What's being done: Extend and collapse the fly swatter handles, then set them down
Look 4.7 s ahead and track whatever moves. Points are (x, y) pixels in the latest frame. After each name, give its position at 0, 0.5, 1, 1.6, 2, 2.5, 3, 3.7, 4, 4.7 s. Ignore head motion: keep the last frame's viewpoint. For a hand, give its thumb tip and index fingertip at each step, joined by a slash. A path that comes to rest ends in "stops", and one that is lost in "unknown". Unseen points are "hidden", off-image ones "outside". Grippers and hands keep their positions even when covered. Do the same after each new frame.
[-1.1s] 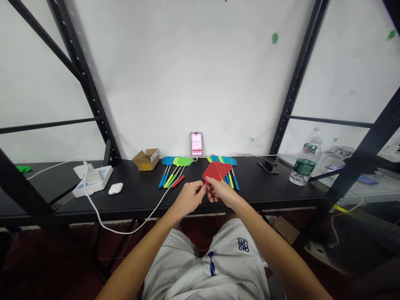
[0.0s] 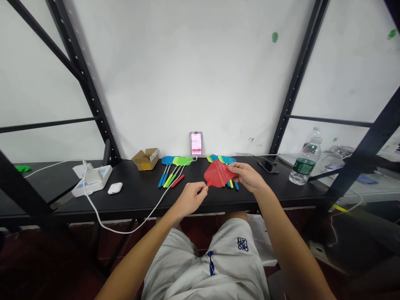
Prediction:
red fly swatter head: (218, 174) (220, 174) (222, 171) (226, 176) (225, 174) (226, 171) (228, 168) (205, 181) (210, 175) (214, 172)
metal telescopic rod: hidden (194, 206) (189, 216) (189, 215) (189, 215) (191, 206) (185, 199) (186, 196) (187, 196) (198, 186)
left hand: (208, 188)/(203, 197) (211, 189)/(206, 199) (214, 189)/(211, 198) (214, 193)/(207, 203) (213, 192)/(211, 201) (210, 187)/(210, 197) (202, 180)/(204, 187) (195, 178)/(195, 181) (199, 181)/(196, 183) (203, 187)/(201, 192)
right hand: (228, 168)/(229, 170) (229, 170)/(229, 169) (231, 169)/(232, 167) (232, 164)/(228, 168) (232, 170)/(230, 169) (232, 167)/(229, 165) (233, 166)/(234, 166) (209, 181)/(211, 179) (218, 174)/(217, 171) (226, 171)/(222, 169)

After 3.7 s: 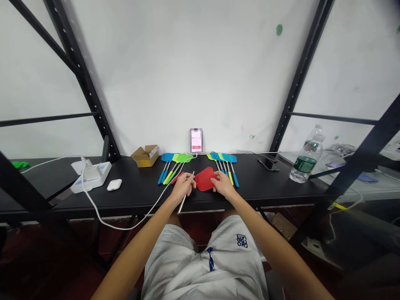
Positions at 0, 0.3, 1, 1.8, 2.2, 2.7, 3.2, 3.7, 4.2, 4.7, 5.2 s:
red fly swatter head: (205, 178) (210, 172) (214, 170) (214, 171) (213, 171) (211, 171) (208, 165) (225, 165) (236, 165) (252, 161) (242, 164)
red handle grip: (175, 179) (175, 179) (175, 179) (175, 179) (175, 179) (175, 179) (175, 179) (175, 179) (175, 179) (184, 175) (182, 179)
metal telescopic rod: (186, 193) (187, 193) (198, 184) (202, 185) (202, 185) (200, 186) (188, 197) (204, 183) (209, 177) (219, 170) (208, 175)
left hand: (195, 175)/(195, 178) (199, 179)/(196, 181) (203, 184)/(200, 189) (204, 187)/(199, 194) (204, 187)/(198, 194) (204, 186)/(199, 194) (203, 183)/(199, 188) (204, 186)/(202, 191) (201, 182)/(200, 188) (183, 180)/(182, 177) (186, 181)/(185, 178)
right hand: (209, 179)/(211, 177) (218, 171)/(217, 169) (226, 168)/(223, 166) (224, 168)/(221, 164) (220, 169)/(219, 164) (217, 170)/(216, 164) (209, 172)/(209, 176) (212, 170)/(216, 179) (219, 166)/(225, 175) (234, 161)/(239, 170) (223, 165)/(229, 174)

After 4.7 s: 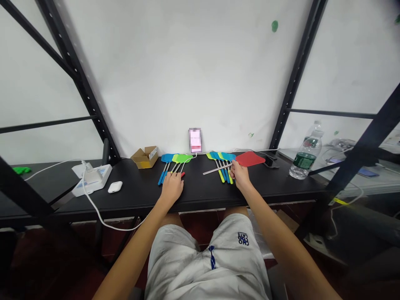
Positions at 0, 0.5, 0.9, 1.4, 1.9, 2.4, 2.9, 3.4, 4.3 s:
red fly swatter head: (249, 159) (240, 163) (244, 162) (247, 163) (244, 162) (237, 162) stops
red handle grip: (182, 175) (181, 179) (188, 181) (191, 178) (191, 179) (195, 181) stops
metal telescopic rod: (217, 169) (207, 174) (209, 173) (211, 171) (211, 171) (209, 174) stops
left hand: (182, 180)/(181, 177) (185, 181)/(184, 177) (188, 182)/(192, 180) (189, 181)/(194, 179) (192, 181)/(194, 181) (197, 182)/(201, 181) stops
right hand: (231, 160)/(237, 168) (221, 164)/(227, 172) (224, 163)/(228, 172) (228, 163)/(229, 171) (226, 163)/(229, 171) (217, 166)/(219, 175) stops

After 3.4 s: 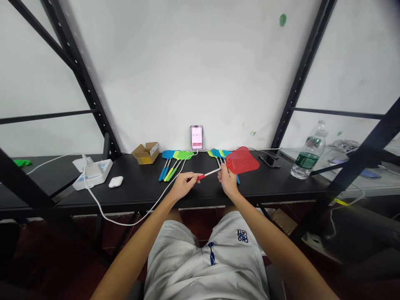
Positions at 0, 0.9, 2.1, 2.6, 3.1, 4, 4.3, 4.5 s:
red fly swatter head: (242, 161) (242, 161) (241, 161) (240, 164) (245, 150) (223, 155) stops
red handle grip: (198, 178) (197, 178) (197, 178) (199, 178) (205, 188) (226, 215) stops
metal telescopic rod: (213, 172) (213, 172) (213, 172) (214, 172) (221, 171) (225, 191) stops
left hand: (199, 176)/(204, 176) (198, 177)/(204, 176) (201, 180)/(203, 177) (201, 179)/(204, 176) (205, 177)/(212, 181) (211, 197)/(208, 212) (214, 202)/(211, 217) (215, 202)/(212, 218)
right hand: (222, 163)/(224, 173) (222, 164)/(224, 172) (221, 163)/(223, 173) (220, 165)/(223, 174) (226, 160)/(227, 169) (213, 193)/(218, 199) (214, 198)/(221, 204) (214, 199)/(221, 205)

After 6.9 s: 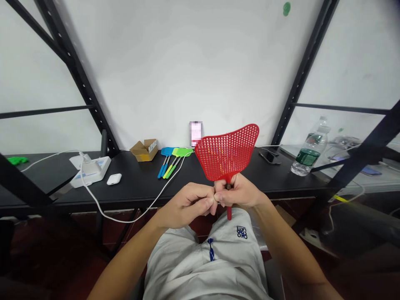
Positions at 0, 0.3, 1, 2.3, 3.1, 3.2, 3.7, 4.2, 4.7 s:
red fly swatter head: (227, 152) (239, 138) (257, 152) (263, 153) (255, 150) (254, 150) (230, 149) (225, 155) (222, 160)
red handle grip: (229, 213) (218, 205) (214, 176) (219, 178) (216, 181) (216, 181) (200, 203) (188, 206) (182, 205)
metal telescopic rod: (229, 187) (226, 176) (228, 170) (231, 171) (229, 171) (228, 171) (215, 173) (209, 175) (206, 176)
left hand: (214, 201)/(211, 216) (215, 187)/(211, 188) (212, 180)/(213, 185) (216, 184)/(212, 187) (216, 186)/(212, 195) (216, 186)/(211, 195) (215, 182)/(214, 187) (211, 178)/(209, 185) (209, 179)/(203, 188)
right hand: (214, 198)/(222, 201) (222, 157)/(228, 172) (237, 152)/(242, 163) (242, 154)/(247, 165) (238, 153)/(243, 163) (237, 154)/(243, 163) (219, 155)/(218, 165) (214, 161)/(215, 170) (209, 167)/(215, 174)

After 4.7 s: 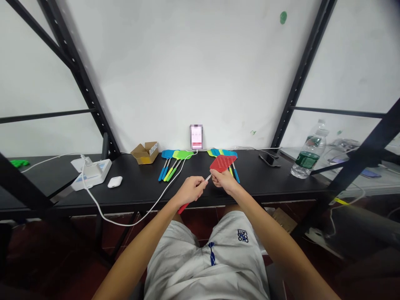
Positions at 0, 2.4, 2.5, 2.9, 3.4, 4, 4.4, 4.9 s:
red fly swatter head: (223, 163) (215, 159) (209, 157) (217, 150) (238, 153) (235, 154) stops
red handle grip: (183, 208) (183, 203) (189, 202) (206, 196) (252, 176) (240, 173) stops
metal telescopic rod: (207, 179) (202, 176) (200, 176) (212, 175) (245, 165) (237, 163) stops
green fly swatter: (177, 164) (177, 164) (177, 164) (177, 164) (177, 164) (179, 162) (176, 161) (179, 146)
left hand: (209, 182)/(204, 190) (205, 179)/(203, 186) (204, 177)/(203, 185) (210, 181)/(210, 183) (172, 173)/(170, 172) (174, 174)/(170, 174) (171, 172)/(167, 173) (169, 161)/(166, 166)
right hand: (209, 170)/(216, 176) (208, 168)/(210, 174) (201, 173)/(205, 178) (211, 166)/(214, 171) (242, 158)/(243, 163) (237, 162)/(238, 163) (238, 158)/(238, 162) unknown

